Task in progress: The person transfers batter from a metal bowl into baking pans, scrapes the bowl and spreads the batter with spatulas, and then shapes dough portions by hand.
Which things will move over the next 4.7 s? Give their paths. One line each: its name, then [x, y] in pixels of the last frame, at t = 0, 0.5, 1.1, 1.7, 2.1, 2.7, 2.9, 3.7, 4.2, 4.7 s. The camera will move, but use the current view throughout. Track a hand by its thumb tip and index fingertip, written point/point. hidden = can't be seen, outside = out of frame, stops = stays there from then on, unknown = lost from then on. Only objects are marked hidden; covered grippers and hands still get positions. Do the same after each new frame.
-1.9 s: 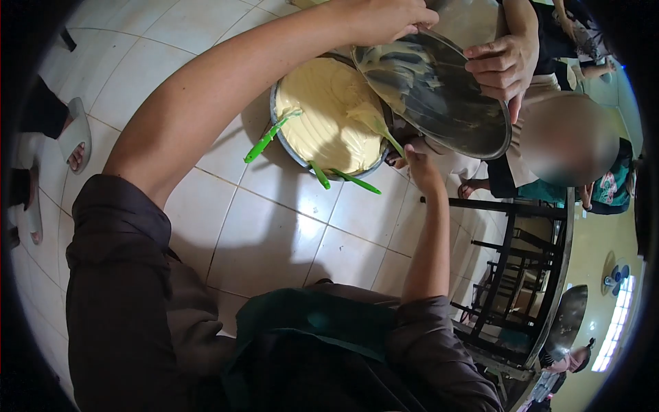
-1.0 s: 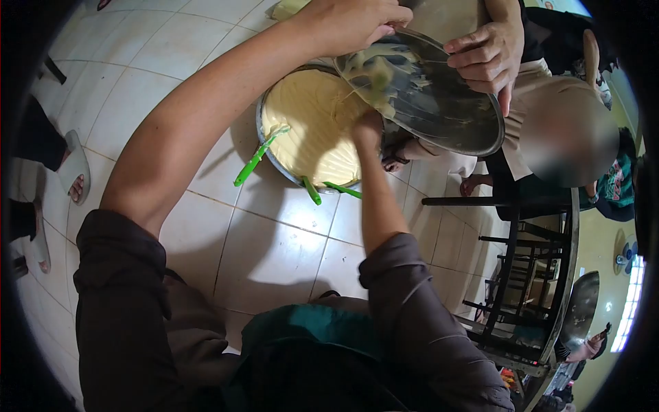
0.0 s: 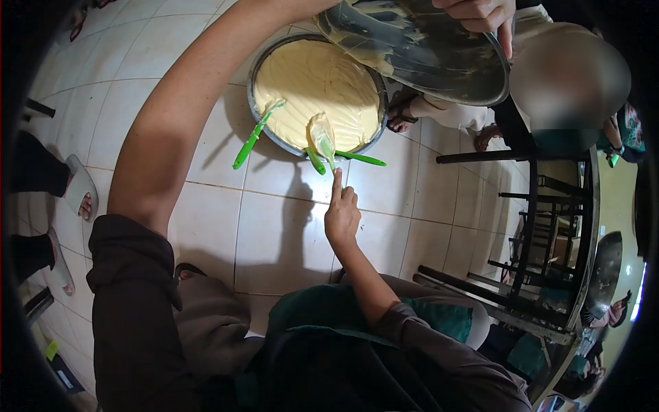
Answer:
large steel mixing bowl: [417, 43] [422, 37] [425, 33] [419, 51] [429, 51] [428, 40] [424, 38] [423, 33] [430, 41] [431, 41]
pale green translucent spatula: [327, 149] [377, 156] [377, 72] [351, 125] [339, 178] [399, 115] [412, 103] [342, 39] [351, 140] [358, 186]
right hand: [341, 203]/[343, 172] [405, 186]/[405, 187] [355, 96]/[359, 97] [350, 160]/[348, 160] [354, 226]/[355, 196] [414, 137]/[415, 140] [427, 116]/[427, 126] [359, 36]/[373, 47] [356, 181]/[362, 167] [380, 219]/[381, 213]

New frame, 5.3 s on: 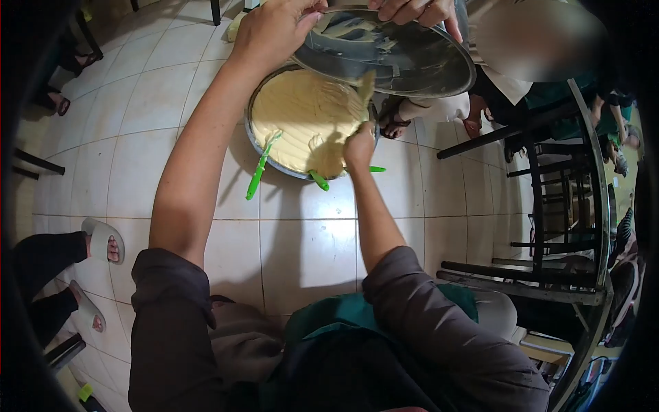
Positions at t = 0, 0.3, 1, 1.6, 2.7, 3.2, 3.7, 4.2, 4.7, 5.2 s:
large steel mixing bowl: [383, 49] [387, 50] [388, 52] [383, 46] [386, 57] [375, 55] [377, 46] [390, 48] [385, 63] [391, 39]
pale green translucent spatula: [366, 101] [313, 74] [346, 192] [395, 64] [332, 178] [381, 118] [380, 46] [330, 50] [331, 178] [390, 129]
left hand: [320, 12]/[320, 4] [326, 13]/[323, 2] [323, 13]/[322, 5] [322, 15]/[321, 6] [319, 19]/[319, 12] [317, 13]/[317, 5] [322, 10]/[322, 2] [318, 14]/[319, 4] [327, 15]/[328, 9] [332, 0]/outside
right hand: [360, 130]/[360, 129] [313, 99]/[305, 105] [365, 227]/[365, 211] [395, 70]/[403, 78] [351, 212]/[354, 193] [408, 150]/[405, 154] [361, 59]/[370, 62] [331, 53]/[327, 53] [344, 213]/[348, 194] [415, 164]/[409, 164]

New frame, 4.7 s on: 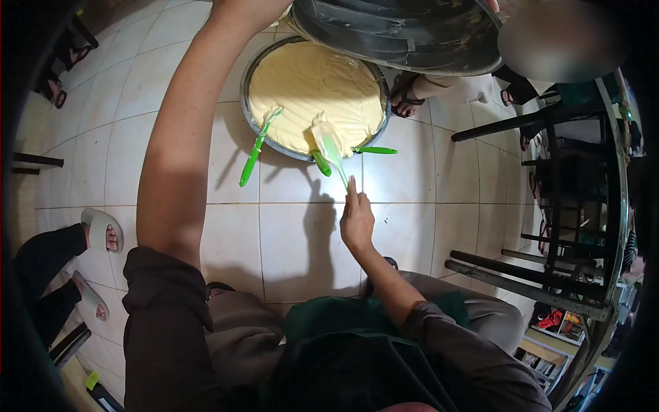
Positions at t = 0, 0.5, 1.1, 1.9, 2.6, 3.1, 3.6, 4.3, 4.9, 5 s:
large steel mixing bowl: [399, 27] [401, 23] [398, 13] [408, 5] [405, 0] outside [401, 1] outside outside outside
pale green translucent spatula: [336, 160] [403, 110] outside [356, 132] [387, 80] [412, 41] outside hidden hidden hidden
pale yellow dough lump: hidden hidden hidden hidden hidden hidden hidden hidden outside [235, 7]
right hand: [350, 199]/[355, 179] [433, 151]/[425, 150] [345, 4]/[355, 7] [363, 168]/[348, 170] unknown

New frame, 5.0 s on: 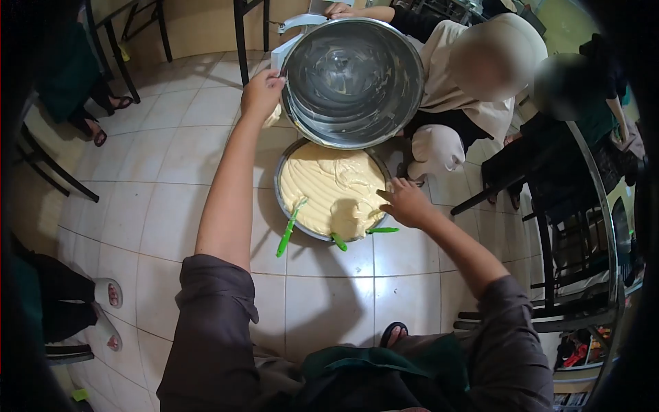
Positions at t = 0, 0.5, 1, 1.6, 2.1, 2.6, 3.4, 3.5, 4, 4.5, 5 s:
large steel mixing bowl: [351, 81] [326, 53] stops
pale yellow dough lump: [272, 115] [217, 114] [232, 225] [246, 252] [289, 258] hidden hidden hidden hidden hidden hidden
left hand: [281, 76]/[278, 74] [195, 86]/[210, 94] [178, 214]/[205, 210] [196, 232]/[223, 235] [235, 252]/[263, 250] unknown
right hand: [386, 207]/[384, 196] [399, 238]/[387, 226] [363, 248]/[357, 239] [373, 266]/[370, 259] [425, 306]/[422, 295] unknown

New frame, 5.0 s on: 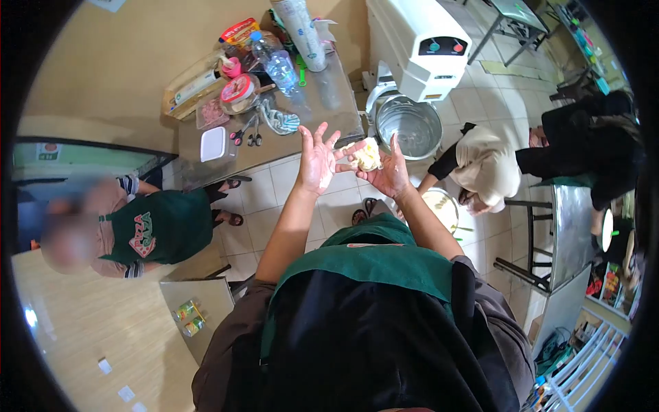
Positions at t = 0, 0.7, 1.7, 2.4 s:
pale yellow dough lump: [367, 154] [355, 127] [329, 116] [303, 135]
left hand: [298, 128]/[326, 123] [262, 129]/[275, 113] [279, 123]/[274, 107] [316, 147]/[291, 124]
right hand: [399, 135]/[357, 145] [388, 104]/[344, 119] [337, 105]/[322, 107] [324, 92]/[294, 129]

